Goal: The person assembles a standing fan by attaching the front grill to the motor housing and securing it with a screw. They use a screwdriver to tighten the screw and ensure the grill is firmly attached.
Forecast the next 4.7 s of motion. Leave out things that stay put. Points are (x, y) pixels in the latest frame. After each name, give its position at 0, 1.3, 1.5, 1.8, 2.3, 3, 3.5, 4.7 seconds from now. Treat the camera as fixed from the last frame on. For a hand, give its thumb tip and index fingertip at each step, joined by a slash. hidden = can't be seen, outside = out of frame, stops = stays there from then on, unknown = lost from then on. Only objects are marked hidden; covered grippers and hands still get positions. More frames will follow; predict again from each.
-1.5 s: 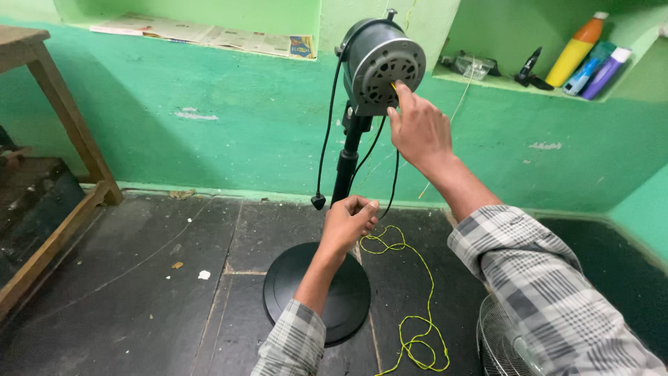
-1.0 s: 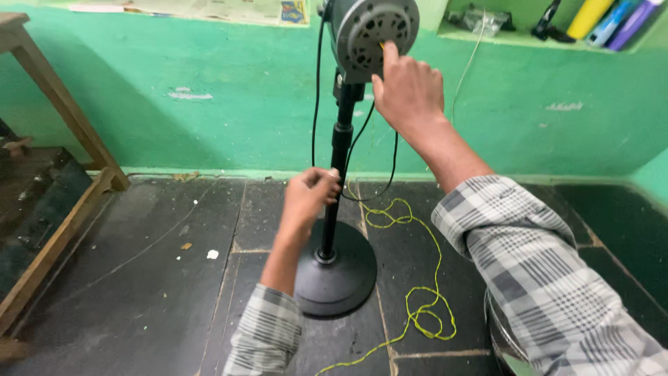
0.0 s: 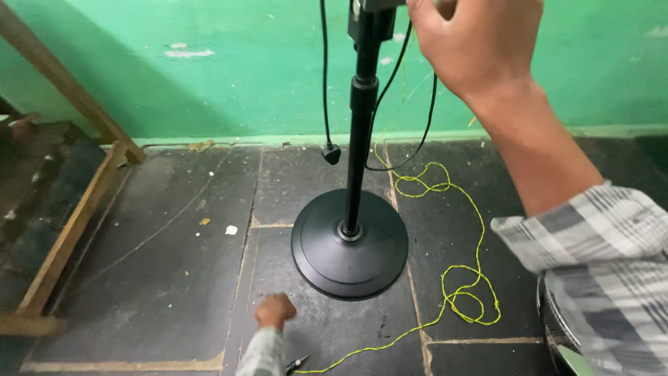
black pen-shaped tool with metal tip: (293, 366) (312, 335) (315, 330) (330, 262) (442, 246) (495, 188) (484, 14) outside
left hand: (284, 308)/(283, 304) (308, 338)/(307, 338) (315, 302)/(315, 305) (329, 246)/(326, 239) (409, 210)/(392, 191) (306, 162)/(311, 172) (325, 177)/(323, 185) (370, 198)/(358, 201)
right hand: outside/(428, 0) (342, 294)/(335, 260) (348, 301)/(342, 267) (345, 288)/(354, 284) (419, 241)/(408, 227) (465, 191)/(459, 165) (461, 22)/outside (458, 9)/outside

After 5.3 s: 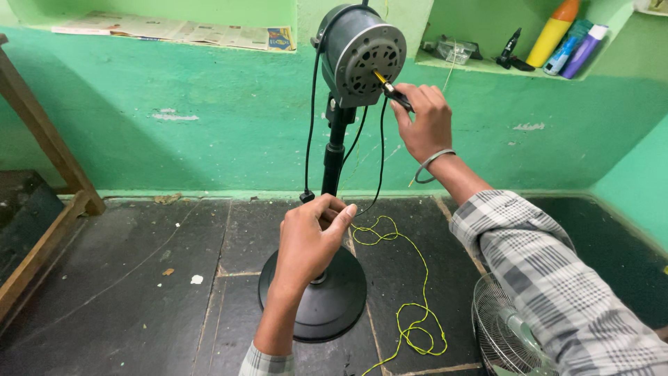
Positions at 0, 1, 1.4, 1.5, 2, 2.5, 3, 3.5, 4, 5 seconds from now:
black pen-shaped tool with metal tip: (401, 99) (401, 95) (400, 95) (400, 97) (401, 94) (404, 91) (395, 100) (397, 103) (426, 213) (378, 324)
left hand: (353, 208)/(345, 212) (355, 208)/(346, 213) (354, 208)/(346, 212) (355, 208)/(346, 213) (354, 207)/(346, 212) (357, 206)/(349, 210) (360, 198)/(352, 201) (367, 198)/(359, 201) (412, 231)/(397, 220) (352, 348)/(342, 337)
right hand: (394, 104)/(398, 89) (395, 93)/(403, 87) (395, 96)/(402, 87) (394, 99)/(401, 88) (397, 98)/(404, 87) (399, 95)/(406, 84) (394, 109)/(398, 93) (397, 115)/(400, 92) (424, 222)/(425, 207) (374, 326)/(374, 316)

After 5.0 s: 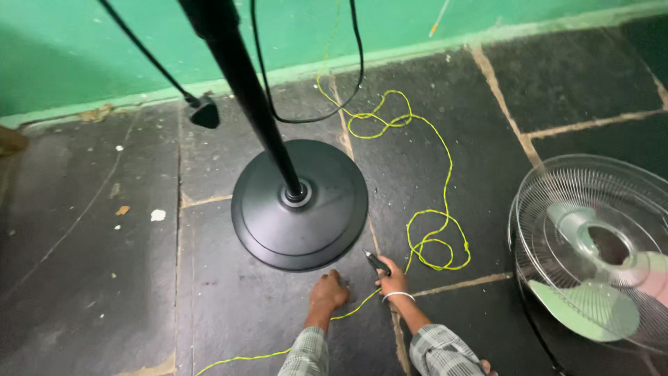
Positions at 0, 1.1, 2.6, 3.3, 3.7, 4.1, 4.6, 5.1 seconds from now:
black pen-shaped tool with metal tip: (379, 265) (394, 279) stops
silver wire fan grill with open center ring: (608, 247) (604, 250) (562, 165) (526, 241) (586, 88) outside outside outside
left hand: (346, 292)/(335, 277) (356, 261)/(349, 252) outside/(510, 298) (470, 303)/(457, 248) (265, 239)/(271, 166) (32, 307)/(110, 160) outside/(34, 118) outside
right hand: (375, 266)/(375, 251) (511, 251)/(540, 259) outside outside/(659, 254) outside (536, 242)/(487, 199) (619, 185)/(553, 129) outside/(657, 54)

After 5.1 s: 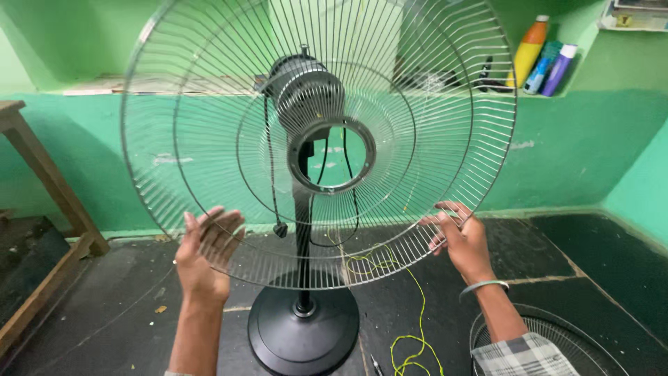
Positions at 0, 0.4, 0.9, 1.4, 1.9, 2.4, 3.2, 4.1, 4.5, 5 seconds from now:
silver wire fan grill with open center ring: (332, 155) (328, 148) (320, 142) (320, 145) (319, 146) (317, 150) (320, 142) (313, 142) stops
left hand: (185, 216)/(220, 209) (183, 227)/(216, 214) (182, 228)/(210, 216) (189, 229)/(215, 218) (192, 231)/(218, 219) (195, 234)/(224, 222) (214, 232)/(234, 229) (221, 232)/(233, 228) stops
right hand: (443, 213)/(436, 206) (410, 224)/(425, 203) (379, 249)/(402, 215) (388, 246)/(397, 216) (384, 247)/(392, 217) (386, 246)/(392, 217) (382, 249)/(385, 225) (364, 268)/(360, 261) (361, 274)/(358, 268) (359, 278)/(357, 273)

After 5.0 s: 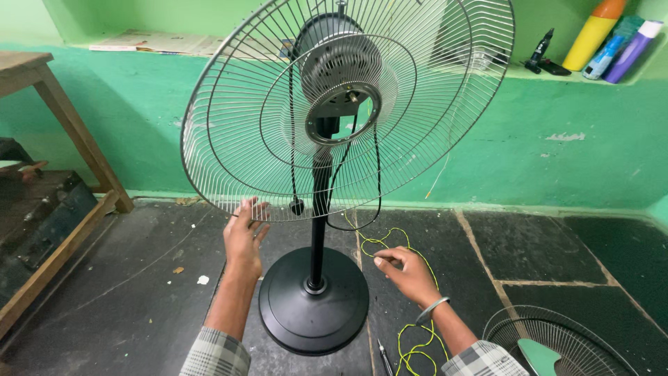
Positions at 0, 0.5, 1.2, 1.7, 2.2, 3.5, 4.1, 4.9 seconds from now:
left hand: (245, 202)/(255, 198) (242, 199)/(253, 194) (241, 198)/(251, 194) (244, 200)/(249, 195) (261, 207)/(246, 198) (336, 363)/(335, 358) (348, 366)/(350, 361) (368, 275)/(361, 274)
right hand: (377, 262)/(375, 257) (375, 265)/(375, 260) (387, 272)/(375, 257) (388, 273)/(376, 259) (387, 274)/(376, 262) (402, 290)/(395, 280) (401, 294)/(393, 281) (364, 275)/(368, 263)

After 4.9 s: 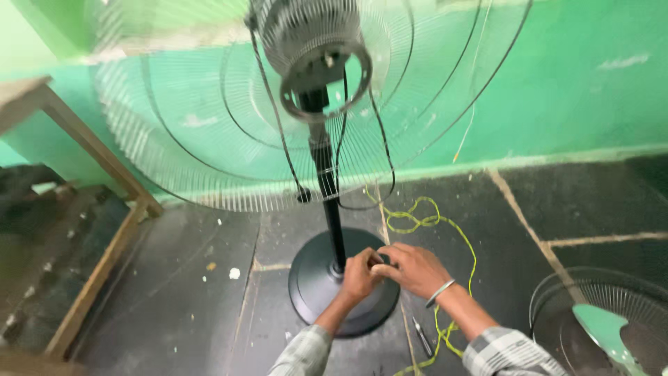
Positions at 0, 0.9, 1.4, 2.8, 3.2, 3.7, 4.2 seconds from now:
small dark screw: hidden (354, 285) (350, 315) (330, 333) (326, 327) (364, 325) (370, 323)
left hand: (386, 266)/(378, 266) (348, 290)/(346, 276) (331, 316)/(326, 305) (313, 343)/(301, 335) (312, 337)/(301, 329) (345, 332)/(336, 327) (353, 331)/(349, 327)
right hand: (377, 272)/(382, 256) (376, 308)/(357, 265) (351, 336)/(349, 299) (337, 330)/(342, 312) (331, 324)/(336, 309) (361, 322)/(370, 305) (365, 323)/(374, 306)

